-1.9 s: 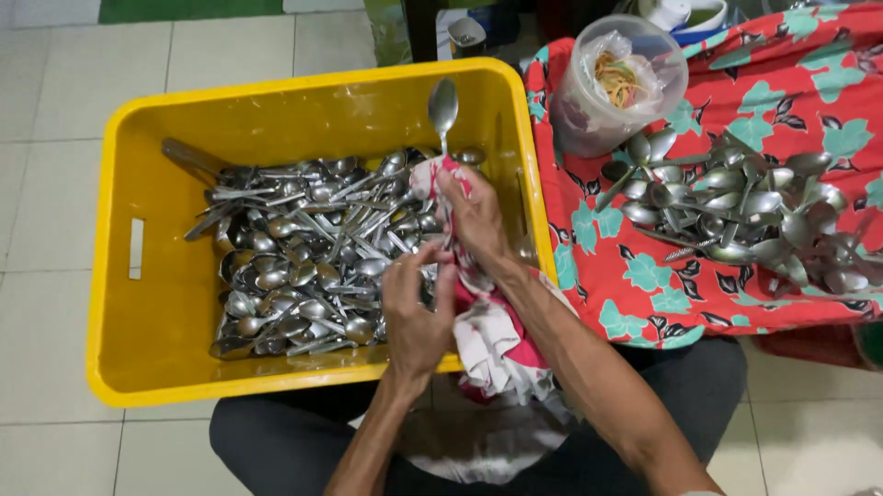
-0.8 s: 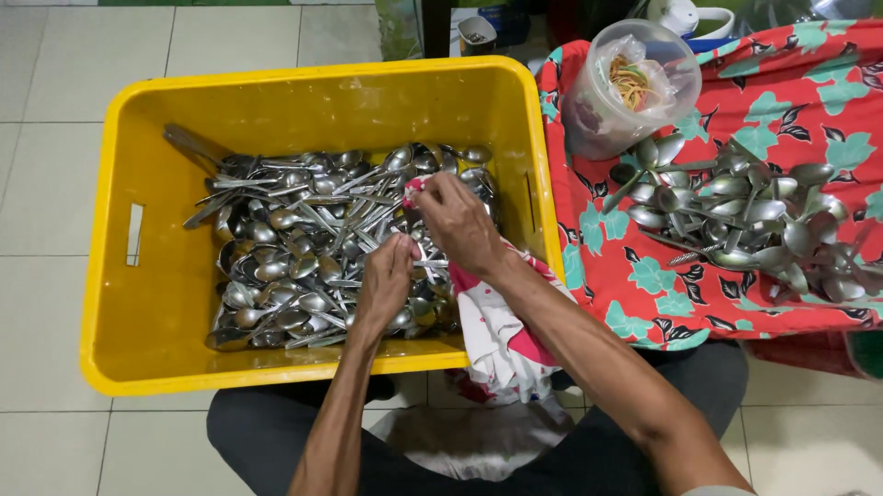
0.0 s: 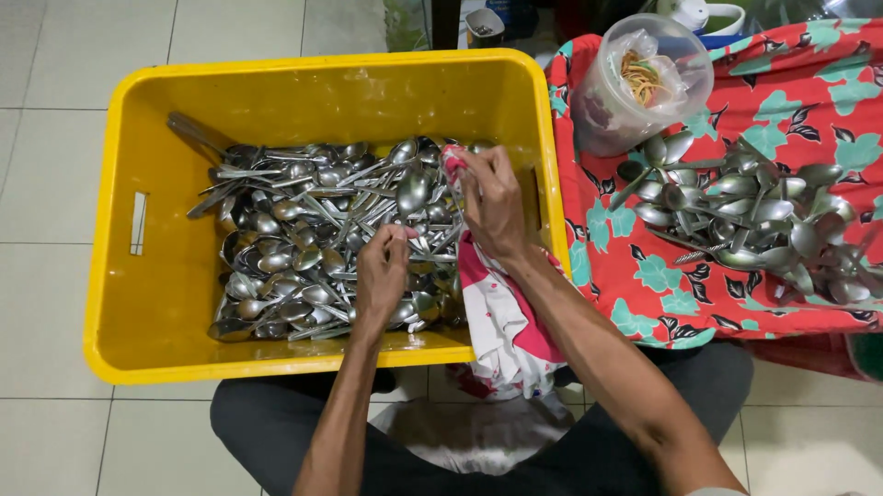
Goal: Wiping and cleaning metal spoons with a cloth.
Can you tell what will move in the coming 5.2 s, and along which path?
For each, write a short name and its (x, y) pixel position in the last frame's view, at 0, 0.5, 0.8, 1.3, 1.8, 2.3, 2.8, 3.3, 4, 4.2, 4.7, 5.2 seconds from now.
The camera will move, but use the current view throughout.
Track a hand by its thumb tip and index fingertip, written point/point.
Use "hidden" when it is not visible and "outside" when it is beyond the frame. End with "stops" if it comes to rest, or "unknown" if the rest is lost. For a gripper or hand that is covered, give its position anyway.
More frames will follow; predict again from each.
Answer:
pink and white floral cloth: (502, 310) (503, 329) (505, 327) (500, 312) (505, 324) (503, 319) (488, 311) (494, 315) (519, 318) (521, 317) (502, 326) (501, 321)
metal spoon: (410, 200) (415, 221) (423, 226) (411, 211) (417, 222) (414, 200) (431, 177) (411, 178) (382, 221) (379, 229) (365, 198) (420, 203)
left hand: (402, 237)/(418, 240) (403, 238)/(420, 250) (417, 246)/(422, 253) (401, 238)/(420, 240) (407, 241)/(423, 247) (403, 237)/(423, 244) (429, 224)/(428, 246) (395, 197)/(404, 220) (359, 191)/(381, 200) (341, 186)/(357, 189) (375, 206)/(388, 207) (408, 241)/(423, 266)
right hand: (460, 171)/(452, 158) (426, 201)/(410, 195) (434, 197)/(432, 198) (472, 168)/(466, 158) (419, 196)/(421, 197) (442, 175)/(444, 175) (418, 192)/(421, 204) (420, 201)/(433, 231) (413, 254)/(409, 243) (411, 260)/(410, 254) (434, 206)/(423, 202) (446, 184)/(443, 180)

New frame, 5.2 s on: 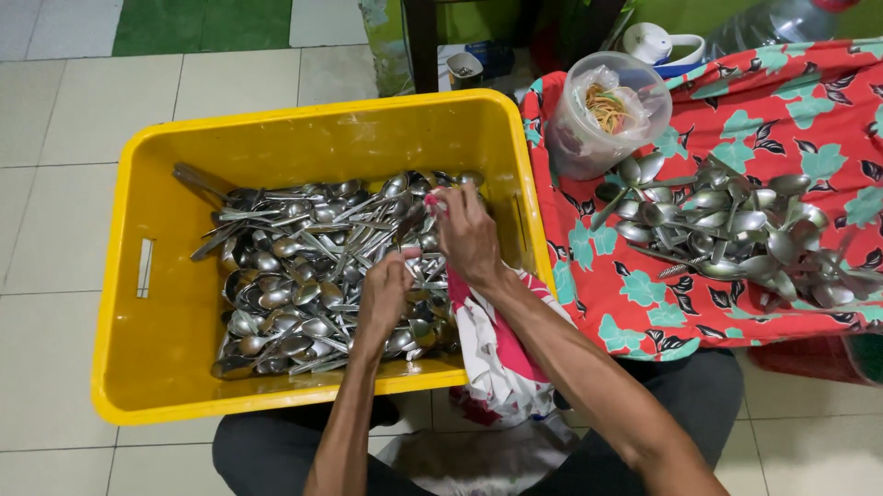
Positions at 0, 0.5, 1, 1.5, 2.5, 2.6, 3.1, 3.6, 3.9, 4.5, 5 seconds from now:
pink and white floral cloth: (494, 338) (492, 339) (496, 342) (501, 354) (475, 342) (476, 345) (487, 348) (496, 343) (494, 349) (493, 327) (493, 333)
metal spoon: (410, 227) (420, 229) (398, 244) (339, 257) (381, 270) (379, 273) hidden hidden hidden hidden hidden
metal spoon: hidden hidden hidden hidden hidden hidden hidden hidden hidden (382, 202) (412, 225)
left hand: (400, 264)/(416, 287) (407, 262)/(420, 257) (398, 244)/(389, 225) (289, 235)/(293, 229) (384, 272)/(388, 271) (378, 273)/(386, 272) (331, 216)/(335, 217) (350, 206)/(347, 207) (347, 198)/(345, 195) (365, 244)/(371, 248) (394, 262)/(405, 276)
right hand: (434, 208)/(431, 205) (432, 204)/(423, 203) (405, 257)/(423, 268) (394, 288)/(411, 297) (398, 280)/(395, 273) (397, 278)/(393, 271) (382, 319)/(382, 323) (375, 313)/(367, 298) (373, 306)/(360, 289) (457, 184)/(445, 184) (432, 208)/(429, 198)

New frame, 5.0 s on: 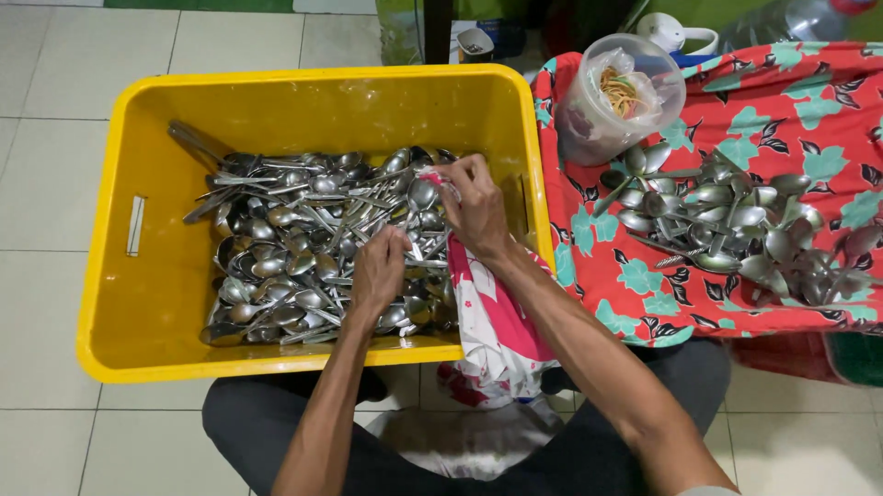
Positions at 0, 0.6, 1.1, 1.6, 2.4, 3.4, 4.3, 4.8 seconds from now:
pink and white floral cloth: (494, 314) (498, 318) (495, 317) (493, 318) (494, 317) (500, 332) (486, 290) (484, 299)
metal spoon: (418, 203) (420, 207) (419, 204) (423, 201) (420, 217) (438, 177) (427, 158) (443, 151)
left hand: (398, 239)/(408, 254) (405, 244)/(414, 258) (404, 245)/(414, 259) (401, 237)/(412, 251) (408, 242)/(411, 253) (398, 239)/(415, 256) (395, 234)/(411, 251) (431, 246)/(436, 267)
right hand: (440, 186)/(438, 175) (436, 196)/(434, 191) (437, 206)/(432, 200) (454, 184)/(444, 172) (443, 192)/(433, 186) (420, 230)/(409, 214) (468, 182)/(458, 183) (441, 186)/(434, 177)

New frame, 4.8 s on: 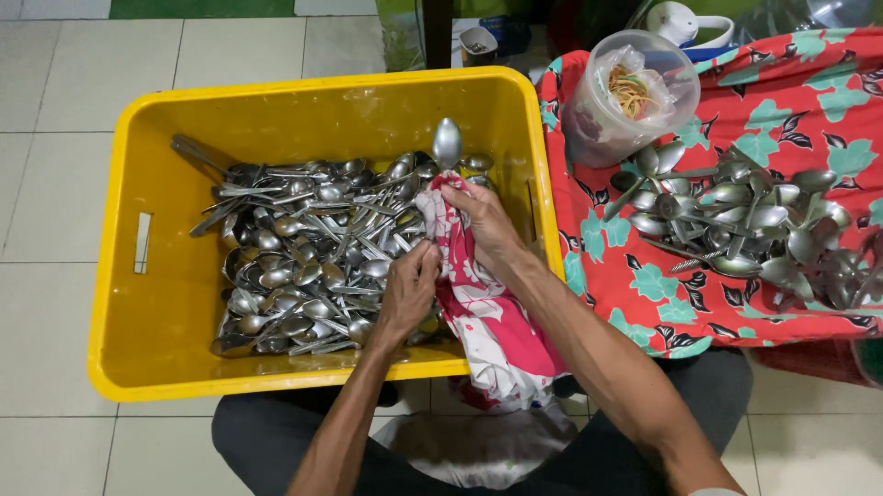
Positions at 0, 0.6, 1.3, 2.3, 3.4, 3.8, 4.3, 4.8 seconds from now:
pink and white floral cloth: (490, 303) (521, 318) (492, 318) (508, 333) (490, 338) (492, 333) (496, 310) (488, 319)
metal spoon: (446, 154) (511, 142) (428, 166) (448, 111) (309, 149) (416, 204) (415, 223) (418, 223)
left hand: (435, 251)/(441, 272) (505, 310)/(501, 287) (422, 236)/(409, 219) (464, 241)/(470, 239) (329, 175)/(359, 178) (401, 242)/(423, 251) (400, 254)/(417, 256) (410, 253)/(427, 260)
right hand: (444, 190)/(437, 181) (505, 166)/(492, 163) (438, 202)/(432, 206) (460, 185)/(447, 185) (410, 243)/(410, 252) (424, 209)/(424, 204) (460, 181)/(460, 171) (446, 184)/(448, 182)

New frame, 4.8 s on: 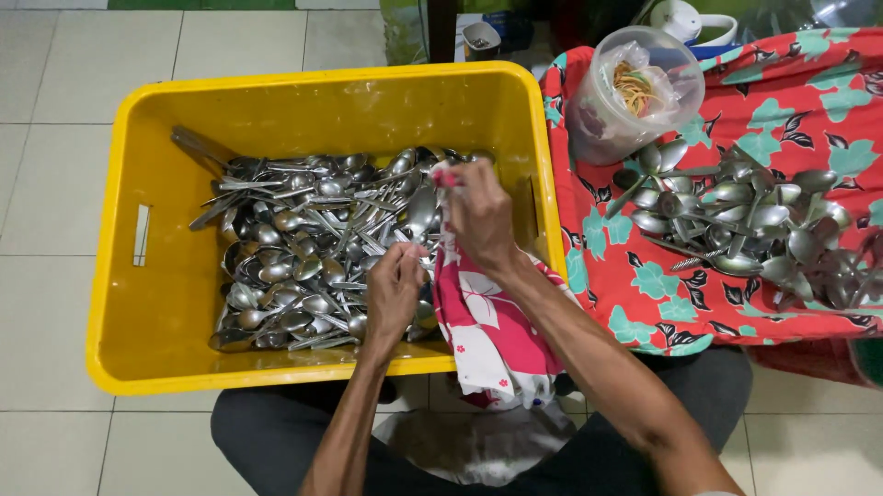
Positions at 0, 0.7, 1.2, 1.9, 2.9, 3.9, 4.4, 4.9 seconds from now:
pink and white floral cloth: (490, 317) (487, 319) (484, 330) (485, 329) (494, 312) (494, 284) (492, 286) (493, 293)
metal spoon: (419, 220) (417, 207) (363, 210) (372, 174) (317, 190) (824, 301) stops
left hand: (412, 250)/(429, 258) (431, 240)/(430, 242) (352, 177)/(383, 202) (383, 207)/(412, 204) (331, 229)/(348, 225) (333, 261)/(326, 246) (319, 255)/(318, 246) (345, 213)/(349, 217)
right hand: (449, 181)/(451, 179) (423, 215)/(424, 203) (402, 251)/(401, 253) (407, 229)/(409, 237) (442, 213)/(446, 199) (503, 169)/(495, 164) (492, 177)/(487, 187) (495, 181)/(484, 178)

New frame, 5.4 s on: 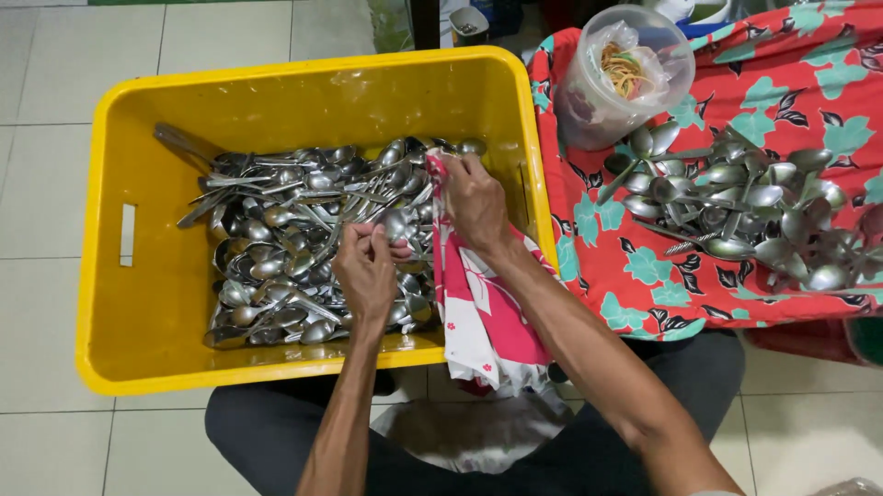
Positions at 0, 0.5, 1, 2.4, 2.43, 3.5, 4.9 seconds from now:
pink and white floral cloth: (486, 296) (485, 285) (493, 278) (478, 289) (478, 289) (479, 302) (484, 302)
metal spoon: (406, 214) (414, 210) (422, 218) (402, 236) (403, 236) (388, 131) (400, 163)
left hand: (378, 223)/(381, 225) (390, 228)/(390, 229) (406, 239)/(407, 241) (359, 223)/(370, 237) (358, 223)/(368, 237) (437, 255)/(432, 250) (390, 208)/(409, 221)
right hand: (439, 171)/(431, 158) (449, 173)/(448, 151) (475, 160)/(472, 140) (454, 183)/(434, 188) (454, 183)/(434, 192) (425, 200)/(417, 189) (432, 183)/(428, 166)

